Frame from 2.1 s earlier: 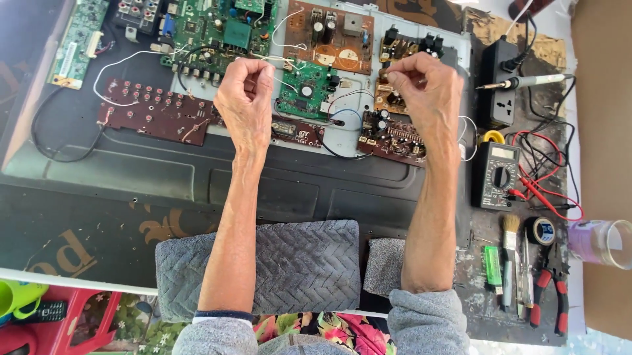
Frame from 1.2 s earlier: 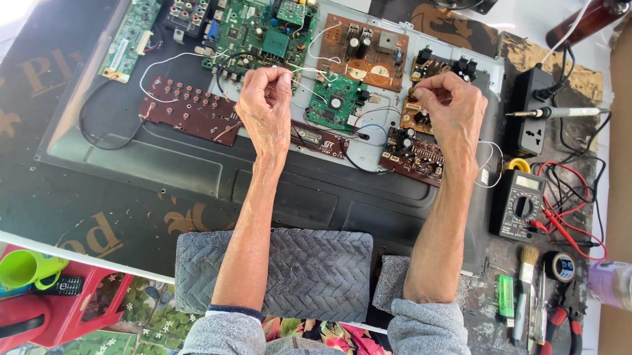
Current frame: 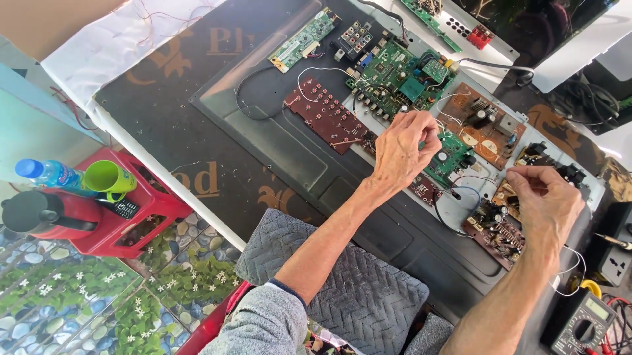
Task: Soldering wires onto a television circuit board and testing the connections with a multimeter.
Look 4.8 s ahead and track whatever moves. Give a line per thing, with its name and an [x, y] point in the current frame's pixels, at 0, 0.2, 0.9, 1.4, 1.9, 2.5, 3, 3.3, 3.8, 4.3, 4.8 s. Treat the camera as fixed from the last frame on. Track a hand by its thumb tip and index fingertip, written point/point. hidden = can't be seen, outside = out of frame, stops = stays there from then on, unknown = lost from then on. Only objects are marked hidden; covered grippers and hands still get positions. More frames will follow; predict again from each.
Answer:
thin red wire: [472, 177] [472, 177] [468, 177] [465, 176] [464, 175] [464, 175] [461, 174] [459, 173] stops
left hand: [418, 134]/[425, 138] [417, 135]/[425, 137] [419, 116]/[421, 120] [421, 119]/[424, 122] [418, 112]/[423, 115] [418, 113]/[424, 112] [423, 116]/[431, 116] [421, 118]/[429, 117] [416, 123]/[422, 124] [420, 133]/[421, 132] [422, 132]/[422, 132]
right hand: [510, 174]/[517, 171] [504, 176]/[507, 170] [491, 179]/[497, 175] [489, 180]/[494, 177] [489, 182]/[491, 181] stops

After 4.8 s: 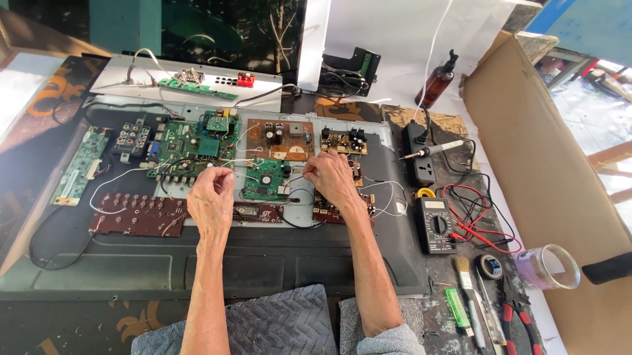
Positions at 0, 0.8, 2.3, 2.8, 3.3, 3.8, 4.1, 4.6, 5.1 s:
left hand: [230, 176]/[230, 176] [226, 173]/[231, 172] [247, 185]/[238, 192] stops
right hand: [306, 177]/[308, 176] [306, 176]/[308, 175] [282, 189]/[283, 185] [301, 173]/[302, 174] [311, 173]/[311, 170] [308, 174]/[310, 172] [314, 172]/[313, 172] [316, 167]/[313, 166] [354, 160]/[351, 159]

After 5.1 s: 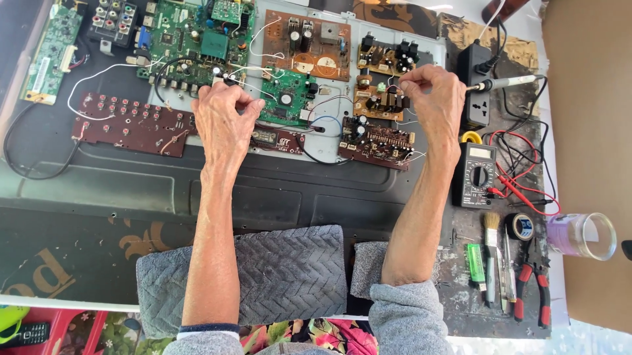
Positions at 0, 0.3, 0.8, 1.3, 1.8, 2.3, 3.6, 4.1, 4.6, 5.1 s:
right hand: [403, 85]/[400, 83] [404, 87]/[402, 86] [400, 96]/[398, 91] [392, 111]/[396, 95] [391, 113]/[396, 98] [391, 112]/[398, 96] [421, 76]/[424, 74] [384, 157]/[387, 121] [388, 167]/[393, 127] [530, 92]/[534, 93]

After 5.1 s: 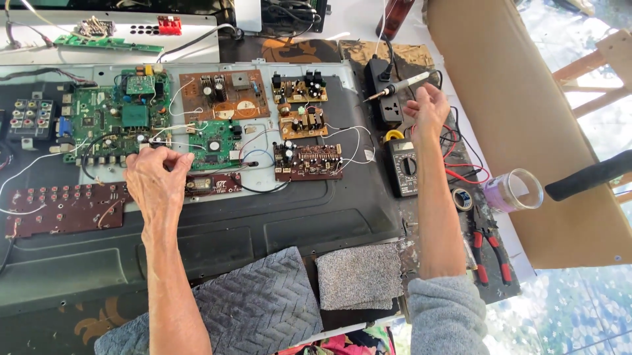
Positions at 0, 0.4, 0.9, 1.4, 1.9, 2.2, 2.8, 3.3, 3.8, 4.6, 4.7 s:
grey and white soldering iron: [400, 86] [401, 84] [402, 73] [371, 98] [368, 100] [367, 100] [372, 103] [370, 102] [374, 99] [359, 100] [358, 99]
right hand: [422, 87]/[428, 86] [422, 69]/[410, 83] [419, 56]/[405, 65] [375, 79]/[369, 92] [371, 81]/[366, 95] [372, 82]/[367, 96] [376, 85]/[370, 95] [373, 83]/[369, 98] [379, 81]/[370, 93] [366, 83]/[360, 93] [363, 82]/[358, 92]

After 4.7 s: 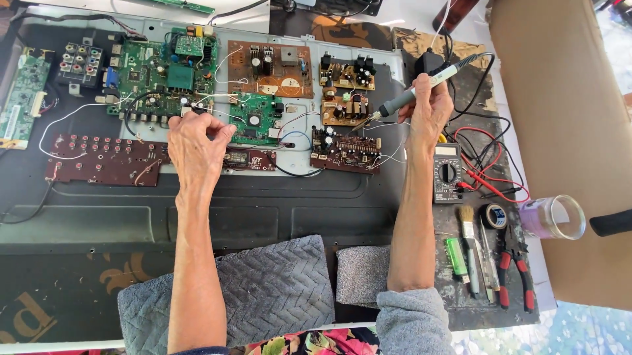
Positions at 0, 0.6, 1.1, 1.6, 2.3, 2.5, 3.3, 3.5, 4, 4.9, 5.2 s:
grey and white soldering iron: [414, 93] [407, 93] [409, 93] [402, 92] [401, 92] [400, 92] [403, 97] [402, 97] [400, 95] [410, 99] [409, 98]
right hand: [425, 75]/[415, 85] [419, 76]/[410, 87] [425, 74]/[414, 83] [413, 75]/[404, 85] [414, 75]/[405, 85] [414, 75]/[405, 85] [412, 75]/[408, 89] [410, 76]/[405, 87] [409, 77]/[403, 87] [420, 81]/[415, 89] [415, 78]/[411, 88]

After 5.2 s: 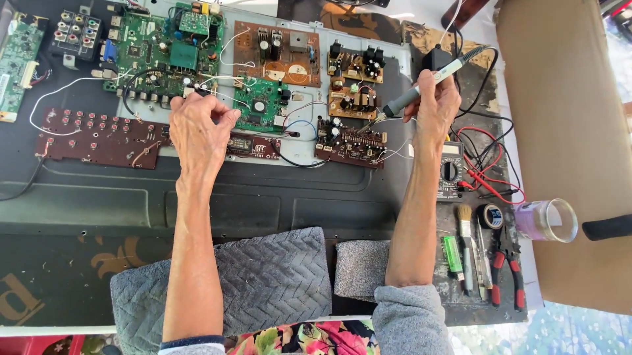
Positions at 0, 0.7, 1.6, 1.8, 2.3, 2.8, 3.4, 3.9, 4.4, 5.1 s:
right hand: [425, 71]/[420, 81] [428, 69]/[423, 82] [432, 71]/[427, 82] [432, 71]/[428, 82] [438, 71]/[433, 83] [436, 69]/[431, 82] [426, 69]/[420, 79] stops

